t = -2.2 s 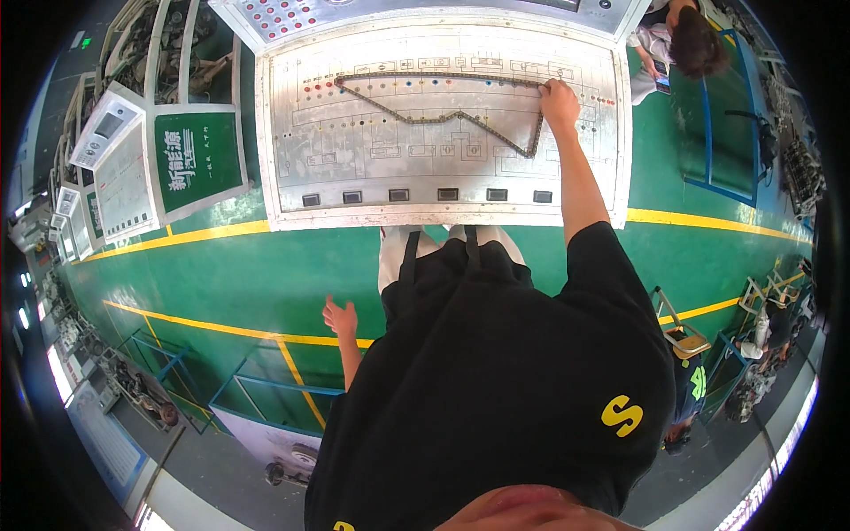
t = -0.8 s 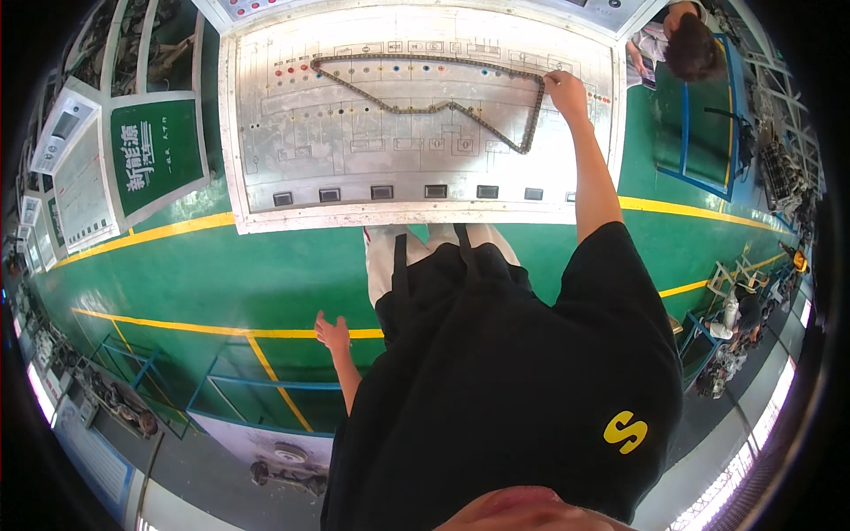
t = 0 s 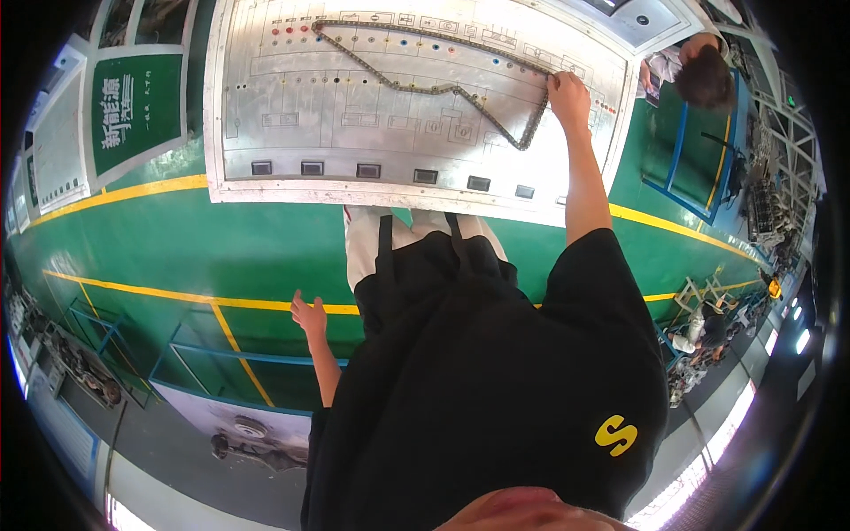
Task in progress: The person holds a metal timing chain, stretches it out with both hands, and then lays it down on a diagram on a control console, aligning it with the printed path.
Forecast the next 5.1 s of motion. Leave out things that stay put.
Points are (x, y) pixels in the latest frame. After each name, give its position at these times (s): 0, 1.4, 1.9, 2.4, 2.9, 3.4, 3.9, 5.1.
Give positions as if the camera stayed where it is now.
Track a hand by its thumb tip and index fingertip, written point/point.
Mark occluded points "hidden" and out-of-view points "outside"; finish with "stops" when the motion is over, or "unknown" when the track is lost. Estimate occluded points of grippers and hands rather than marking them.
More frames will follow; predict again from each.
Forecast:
right hand: (551, 78)/(557, 82) (548, 82)/(556, 87) (550, 102)/(561, 102) (551, 100)/(561, 103) (538, 86)/(544, 85) (546, 73)/(551, 76) (549, 73)/(552, 75) (551, 78)/(556, 81)

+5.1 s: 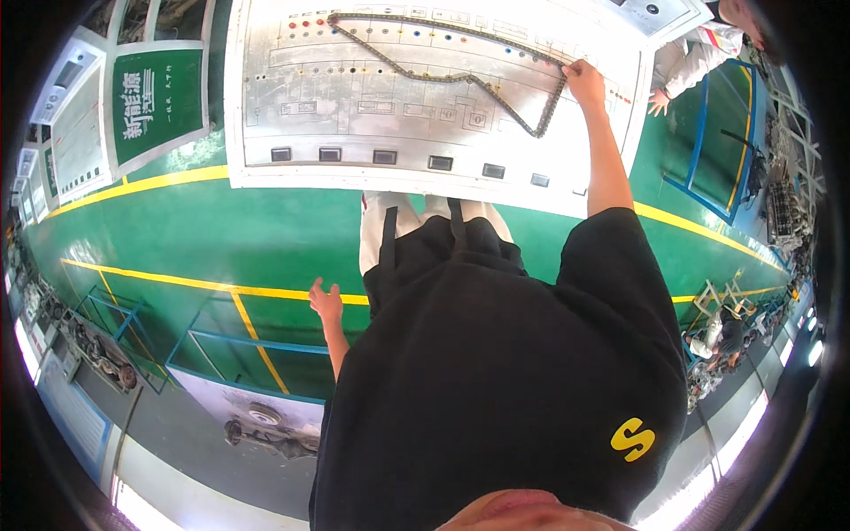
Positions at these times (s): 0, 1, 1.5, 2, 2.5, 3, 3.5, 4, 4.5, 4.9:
left hand: (335, 286)/(317, 278) (335, 282)/(318, 274) (343, 271)/(328, 266) (330, 260)/(313, 252) (338, 258)/(321, 252) (337, 254)/(319, 249) (341, 258)/(323, 252) (335, 269)/(318, 262) (324, 269)/(307, 262) (322, 270)/(306, 262)
right hand: (565, 67)/(570, 70) (501, 103)/(499, 97) (525, 116)/(524, 111) (493, 99)/(493, 93) (515, 117)/(517, 110) (502, 109)/(504, 104) (495, 100)/(503, 96) (508, 112)/(518, 109) (509, 117)/(510, 114) (499, 106)/(503, 103)

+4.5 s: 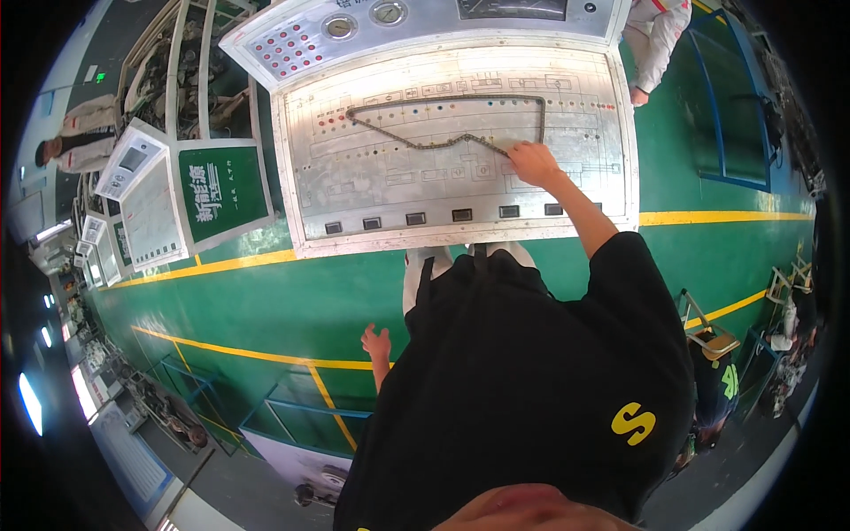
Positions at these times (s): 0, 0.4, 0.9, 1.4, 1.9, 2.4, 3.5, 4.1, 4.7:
left hand: (386, 329)/(371, 324) (385, 331)/(369, 324) (386, 333)/(370, 328) (389, 334)/(373, 328) (395, 335)/(380, 330) (402, 335)/(388, 329) stops
right hand: (515, 162)/(515, 159) (503, 154)/(506, 151) (526, 165)/(529, 162) (516, 165)/(520, 161) (510, 159)/(514, 154) (498, 148)/(504, 144) (528, 168)/(535, 165) (538, 168)/(542, 161) (536, 166)/(538, 159)

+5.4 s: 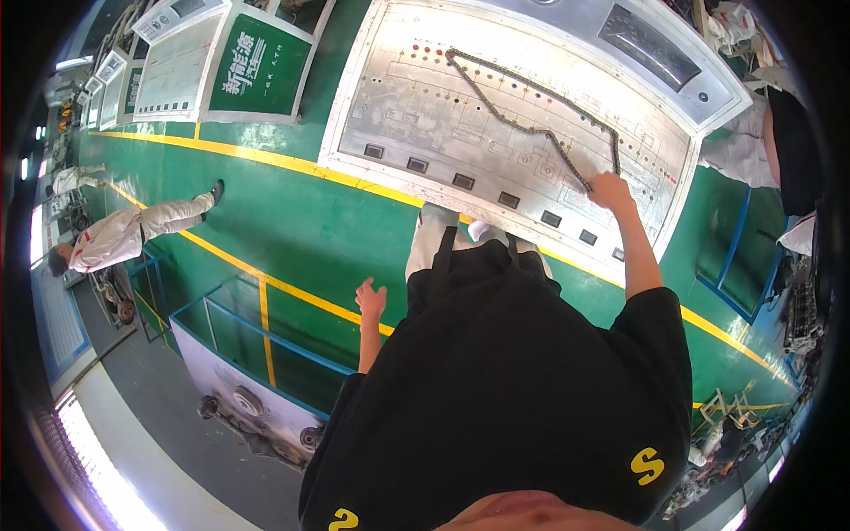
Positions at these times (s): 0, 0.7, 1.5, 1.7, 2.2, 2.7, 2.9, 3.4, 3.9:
left hand: (384, 288)/(370, 277) (381, 289)/(367, 278) (363, 278)/(349, 265) (364, 280)/(350, 266) (358, 279)/(345, 265) (361, 279)/(347, 265) (361, 280)/(348, 267) (361, 285)/(348, 272) (364, 276)/(351, 262)
right hand: (591, 193)/(594, 188) (592, 197)/(593, 195) (577, 198)/(578, 196) (564, 180)/(569, 181) (568, 191)/(568, 192) (556, 161)/(563, 164) (563, 165)/(566, 168) (579, 159)/(582, 163) (576, 162)/(580, 165)

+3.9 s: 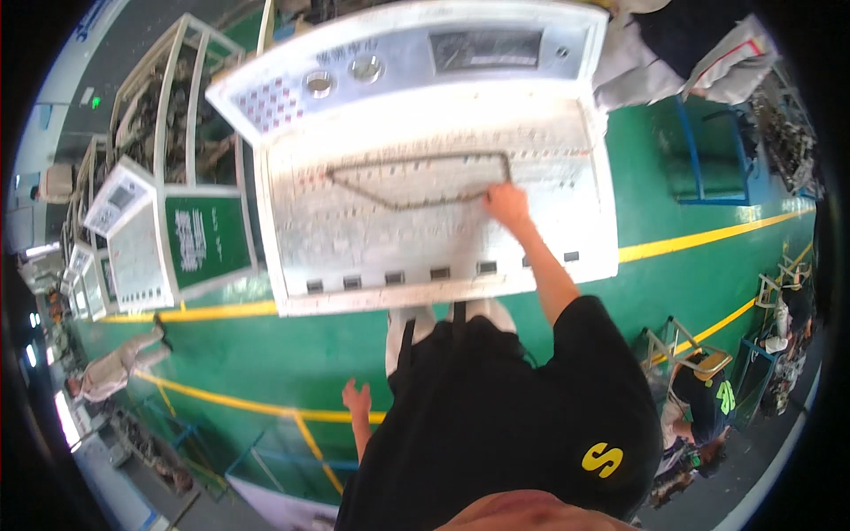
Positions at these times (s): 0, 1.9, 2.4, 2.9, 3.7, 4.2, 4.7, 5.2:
left hand: (367, 384)/(352, 377) (381, 380)/(366, 375) (373, 380)/(359, 374) (372, 379)/(356, 372) (374, 378)/(359, 369) (400, 256)/(399, 239) (423, 252)/(427, 234) (419, 259)/(422, 241)
right hand: (486, 197)/(492, 196) (498, 237)/(492, 231) (520, 235)/(519, 227) (488, 235)/(487, 232) (510, 249)/(509, 242) (502, 256)/(499, 247) (499, 256)/(493, 240) (491, 254)/(487, 227)

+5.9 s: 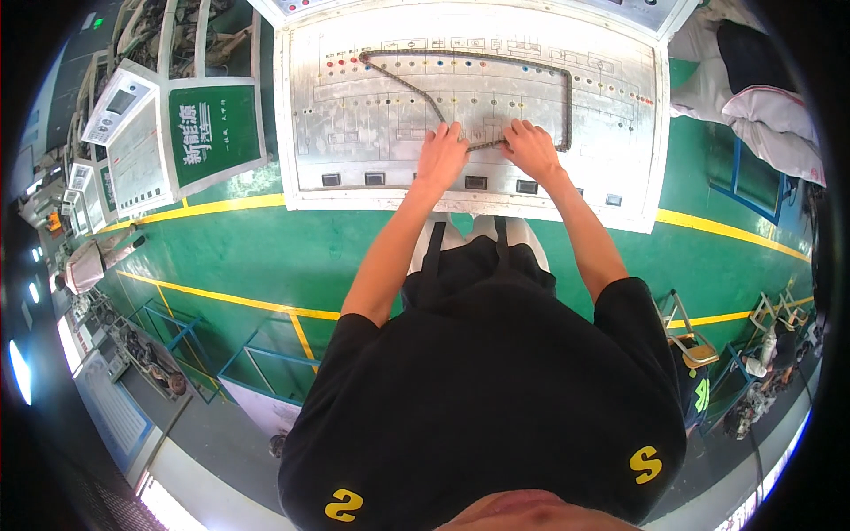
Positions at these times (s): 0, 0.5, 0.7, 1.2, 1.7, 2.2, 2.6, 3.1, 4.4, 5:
left hand: (466, 156)/(463, 147) (482, 143)/(478, 134) (489, 134)/(480, 128) (487, 112)/(478, 114) (489, 105)/(480, 109) (487, 117)/(477, 116) (473, 127)/(467, 123) (468, 114)/(461, 114) (469, 108)/(466, 102) (448, 142)/(449, 126)
right hand: (506, 145)/(512, 139) (513, 119)/(516, 117) (513, 114)/(519, 113) (507, 108)/(515, 107) (509, 105)/(515, 104) (509, 107)/(515, 105) (506, 107)/(514, 106) (505, 105)/(515, 108) (532, 142)/(540, 138) (540, 151)/(544, 148)

